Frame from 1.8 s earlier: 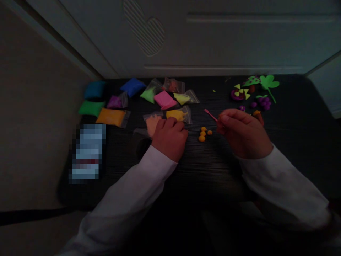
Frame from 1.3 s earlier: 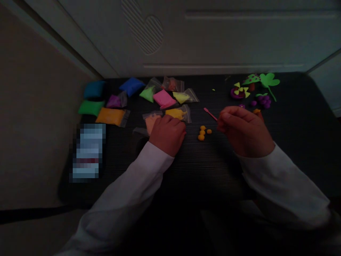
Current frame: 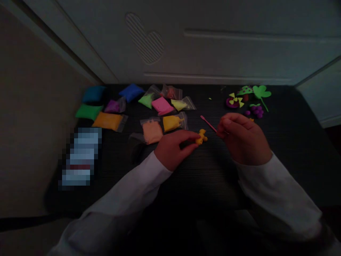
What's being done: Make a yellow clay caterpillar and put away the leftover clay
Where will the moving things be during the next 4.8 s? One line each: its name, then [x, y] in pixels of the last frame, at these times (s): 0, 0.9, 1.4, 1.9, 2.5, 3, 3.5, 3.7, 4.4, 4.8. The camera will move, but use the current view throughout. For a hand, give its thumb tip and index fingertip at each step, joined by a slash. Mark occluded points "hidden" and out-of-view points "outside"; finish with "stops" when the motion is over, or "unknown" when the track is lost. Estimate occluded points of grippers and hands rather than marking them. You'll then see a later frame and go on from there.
three-segment yellow clay caterpillar body: [201, 137] [199, 129] [197, 128] [195, 130] [196, 136] stops
left hand: [198, 146]/[201, 138] [197, 145]/[190, 129] [194, 140]/[194, 124] [194, 141]/[194, 127] [198, 143]/[196, 131] stops

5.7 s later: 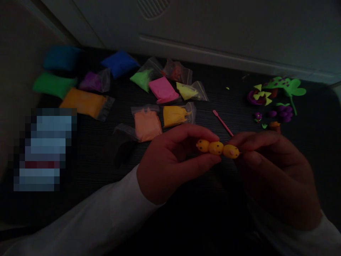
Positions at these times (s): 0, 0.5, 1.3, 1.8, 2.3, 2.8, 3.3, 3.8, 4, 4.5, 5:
three-segment yellow clay caterpillar body: [216, 148] [217, 148] [218, 150] [217, 150] [219, 146] [223, 144] [223, 145] [227, 147] [229, 149] [230, 154] [233, 152]
left hand: [219, 160]/[221, 141] [220, 163]/[220, 142] [221, 164]/[223, 144] [221, 163]/[224, 143] [215, 158]/[226, 136] [213, 152]/[223, 128] [215, 156]/[226, 134] [220, 160]/[228, 139] [226, 166]/[229, 142] [228, 174]/[226, 148] [225, 170]/[227, 147]
right hand: [243, 155]/[249, 150] [234, 162]/[250, 153] [233, 163]/[243, 155] [237, 162]/[248, 152] [231, 158]/[244, 143] [235, 155]/[248, 140] [234, 155]/[247, 142] [227, 164]/[266, 126] [227, 167]/[264, 125] [226, 167]/[255, 125] [227, 164]/[260, 121]

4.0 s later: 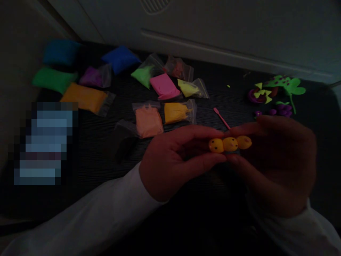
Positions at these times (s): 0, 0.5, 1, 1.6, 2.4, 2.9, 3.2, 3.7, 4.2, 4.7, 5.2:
three-segment yellow clay caterpillar body: [230, 144] [231, 149] [234, 147] [223, 134] [204, 129] [207, 142] [211, 146] [212, 147] [211, 144] stops
small yellow clay ball: hidden hidden hidden [216, 141] [216, 141] [241, 148] [241, 152] [240, 153] [234, 149] stops
left hand: [226, 161]/[230, 137] [228, 168]/[227, 143] [225, 164]/[228, 142] [213, 148]/[218, 125] [209, 139]/[205, 119] [220, 157]/[219, 137] [222, 160]/[231, 141] [224, 159]/[235, 144] [218, 152]/[229, 140] stops
right hand: [227, 162]/[265, 120] [226, 162]/[256, 120] [227, 159]/[261, 116] [241, 149]/[274, 106] [220, 143]/[218, 136] [234, 157]/[238, 141] [233, 161]/[240, 144] [235, 163]/[238, 144] [230, 160]/[234, 143] [229, 158]/[231, 142] [229, 156]/[230, 140]

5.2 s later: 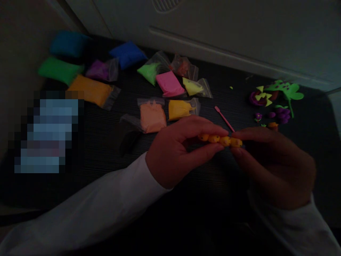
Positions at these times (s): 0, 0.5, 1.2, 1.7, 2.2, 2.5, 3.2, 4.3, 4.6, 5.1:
three-segment yellow clay caterpillar body: [215, 139] [214, 139] [223, 140] [227, 145] [230, 142] [230, 143] [230, 142] [225, 137] [223, 141] [222, 142]
small yellow clay ball: [236, 143] [236, 143] [245, 138] [250, 146] [254, 145] [253, 145] [254, 145] [248, 139] [246, 143] [243, 144]
left hand: [221, 148]/[231, 136] [223, 149]/[230, 137] [215, 148]/[241, 136] [219, 159]/[229, 120] [217, 151]/[234, 122] [217, 155]/[233, 126] [220, 155]/[235, 128] [218, 150]/[232, 128] [219, 147]/[228, 135] [218, 146]/[228, 138]
right hand: [231, 153]/[233, 137] [228, 153]/[232, 138] [226, 153]/[236, 127] [226, 154]/[229, 140] [228, 152]/[231, 139] [227, 152]/[231, 139] [228, 151]/[231, 139] [233, 149]/[238, 132] [230, 151]/[235, 136] [227, 152]/[232, 138]

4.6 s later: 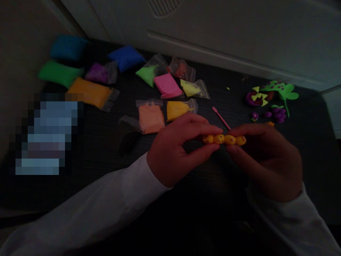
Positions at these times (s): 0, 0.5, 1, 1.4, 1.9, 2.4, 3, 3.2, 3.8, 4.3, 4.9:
three-segment yellow clay caterpillar body: [220, 139] [218, 140] [218, 138] [216, 138] [215, 138] [216, 138] [215, 137] [214, 134] [214, 135] [214, 135] [216, 133]
small yellow clay ball: [241, 141] [238, 142] [239, 140] [237, 139] [236, 139] [236, 138] [234, 137] [234, 133] [232, 134] [231, 134] [234, 132]
left hand: [216, 145]/[224, 134] [215, 145]/[224, 137] [215, 147]/[226, 133] [214, 146]/[223, 135] [213, 149]/[223, 132] [211, 144]/[219, 133] [211, 144]/[220, 133] [210, 143]/[219, 131] [210, 142]/[218, 131] [210, 140]/[219, 131] [207, 142]/[220, 123]
right hand: [227, 150]/[231, 135] [224, 151]/[228, 136] [226, 149]/[230, 134] [224, 151]/[227, 135] [224, 151]/[226, 135] [224, 148]/[226, 133] [223, 148]/[226, 127] [231, 144]/[235, 121] [231, 143]/[232, 130] [230, 143]/[230, 129] [233, 141]/[235, 127]

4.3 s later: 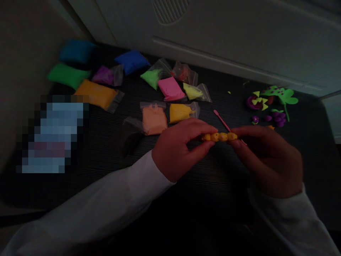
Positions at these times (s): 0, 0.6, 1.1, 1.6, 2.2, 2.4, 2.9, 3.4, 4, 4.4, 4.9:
three-segment yellow clay caterpillar body: [215, 137] [217, 135] [219, 135] [224, 141] [226, 141] [222, 144] [217, 125] [212, 107] [224, 118] [234, 129] [232, 128]
small yellow clay ball: [232, 137] [235, 135] [238, 136] [242, 143] [244, 141] [240, 141] [231, 113] [223, 91] [238, 104] [251, 118] [250, 122]
left hand: [211, 142]/[220, 134] [209, 144]/[222, 126] [210, 144]/[224, 125] [213, 151]/[225, 122] [217, 152]/[225, 125] [216, 141]/[222, 130] [205, 128]/[212, 118] [200, 113]/[205, 102] [214, 122]/[217, 111] [219, 127]/[225, 122] [216, 126]/[222, 124]
right hand: [231, 146]/[232, 132] [233, 144]/[236, 130] [227, 149]/[247, 113] [222, 152]/[238, 119] [223, 153]/[238, 119] [221, 155]/[233, 120] [233, 147]/[259, 107] [228, 136]/[237, 113] [251, 127]/[240, 116] [263, 126]/[251, 111] [251, 131]/[251, 117]

